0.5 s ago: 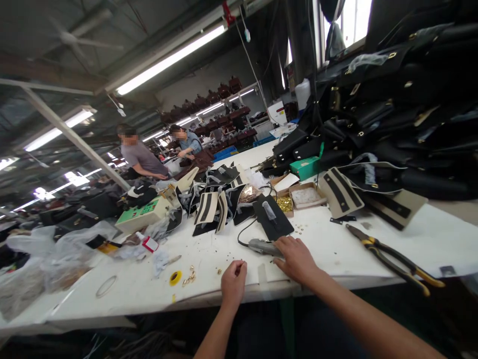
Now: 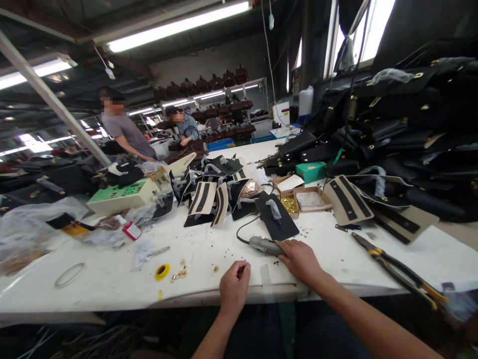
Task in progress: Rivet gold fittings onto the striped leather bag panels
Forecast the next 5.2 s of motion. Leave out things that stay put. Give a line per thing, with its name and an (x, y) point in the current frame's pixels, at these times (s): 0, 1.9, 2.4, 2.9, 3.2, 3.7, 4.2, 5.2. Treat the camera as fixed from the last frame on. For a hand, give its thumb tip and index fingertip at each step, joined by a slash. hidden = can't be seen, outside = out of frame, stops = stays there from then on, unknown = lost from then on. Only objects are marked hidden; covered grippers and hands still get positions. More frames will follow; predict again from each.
grey electric screwdriver: (273, 248) (306, 254) stops
striped leather bag panel: (276, 215) hidden (265, 214) (264, 314) (253, 339) (199, 350) (200, 354) hidden
left hand: (248, 266)/(249, 269) (247, 281)/(250, 280) (246, 276)/(250, 276) (225, 287)/(229, 276) (219, 303)/(225, 295) (174, 325)/(179, 317) (174, 326)/(183, 319) unknown

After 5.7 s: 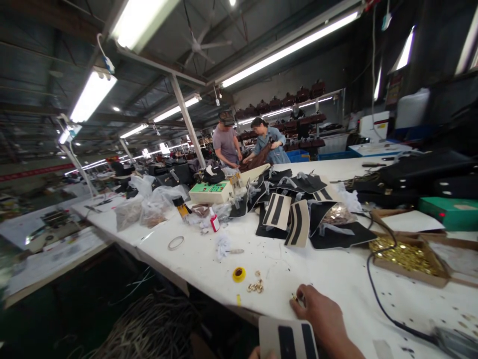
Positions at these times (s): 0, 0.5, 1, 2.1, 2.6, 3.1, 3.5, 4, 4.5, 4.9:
striped leather bag panel: hidden outside outside hidden hidden (339, 347) outside outside outside outside
gold ring fitting: (294, 296) (296, 300) (297, 298) (310, 312) (324, 322) (342, 334) (360, 347) (356, 345) (358, 347) outside
right hand: (297, 299)/(300, 302) (298, 302)/(300, 300) (300, 303)/(301, 298) (310, 318)/(308, 320) (336, 343)/(330, 342) (362, 348)/(342, 336) (365, 351)/(348, 345) (363, 348)/(349, 350) (362, 356)/(351, 348) outside

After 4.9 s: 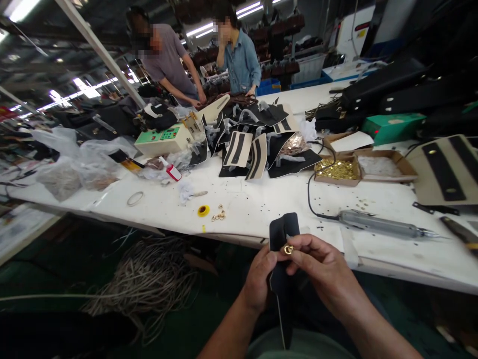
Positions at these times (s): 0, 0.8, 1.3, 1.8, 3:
striped leather bag panel: (285, 269) (289, 267) (293, 259) (294, 256) (297, 258)
gold ring fitting: (288, 249) (299, 240) (298, 242) (299, 244) hidden
left hand: (273, 253)/(288, 256) (274, 245)/(280, 234) (287, 250)/(292, 242) (291, 256)/(297, 242) (308, 283)/(296, 243)
right hand: (291, 254)/(287, 247) (301, 244)/(299, 240) (301, 246)/(300, 245) (305, 250)/(302, 249) (299, 241)/(299, 250)

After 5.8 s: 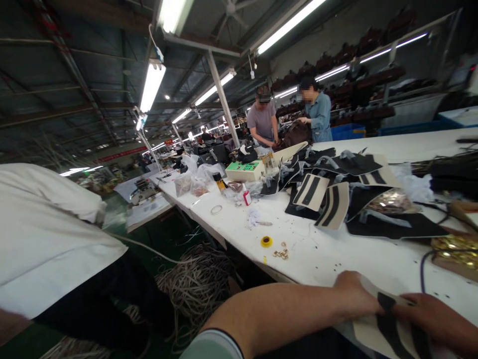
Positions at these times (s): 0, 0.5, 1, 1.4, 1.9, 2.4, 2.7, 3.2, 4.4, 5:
striped leather bag panel: (388, 324) (376, 323) (387, 342) (386, 338) (380, 334) (382, 336) (386, 338) (393, 347) (399, 356) (398, 355)
left hand: (397, 329)/(378, 294) (389, 313)/(381, 293) (389, 311)/(385, 294) (383, 305)/(383, 291) (380, 299)/(381, 290) (383, 300)/(383, 290) (384, 303)/(383, 291) (389, 310)/(383, 294) stops

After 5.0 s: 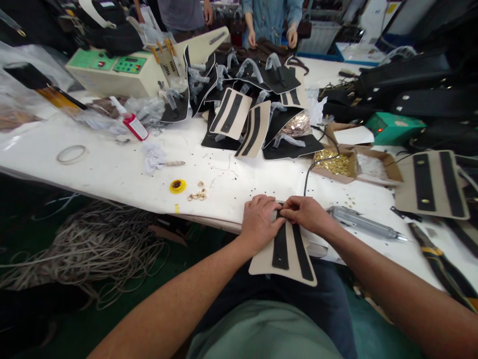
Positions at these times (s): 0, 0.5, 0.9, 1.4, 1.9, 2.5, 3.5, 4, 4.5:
grey electric screwdriver: (364, 223) (364, 223) (357, 219) (364, 213) (339, 174) (380, 176) (330, 185) hidden hidden
right hand: (282, 212)/(285, 214) (289, 210)/(287, 215) (351, 223)/(355, 212) (366, 222)/(363, 210) (342, 182)/(333, 188) (340, 177)/(336, 175) (291, 188)/(297, 192) unknown

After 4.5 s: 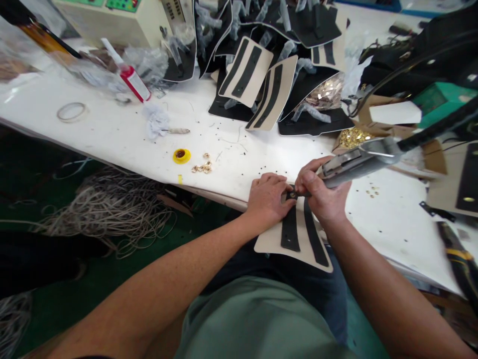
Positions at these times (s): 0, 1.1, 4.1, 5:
grey electric screwdriver: hidden (372, 177) (372, 217) (372, 217)
striped leather bag panel: (295, 229) (297, 219) hidden (293, 270)
left hand: (295, 201)/(291, 192) (296, 201)/(289, 175) unknown

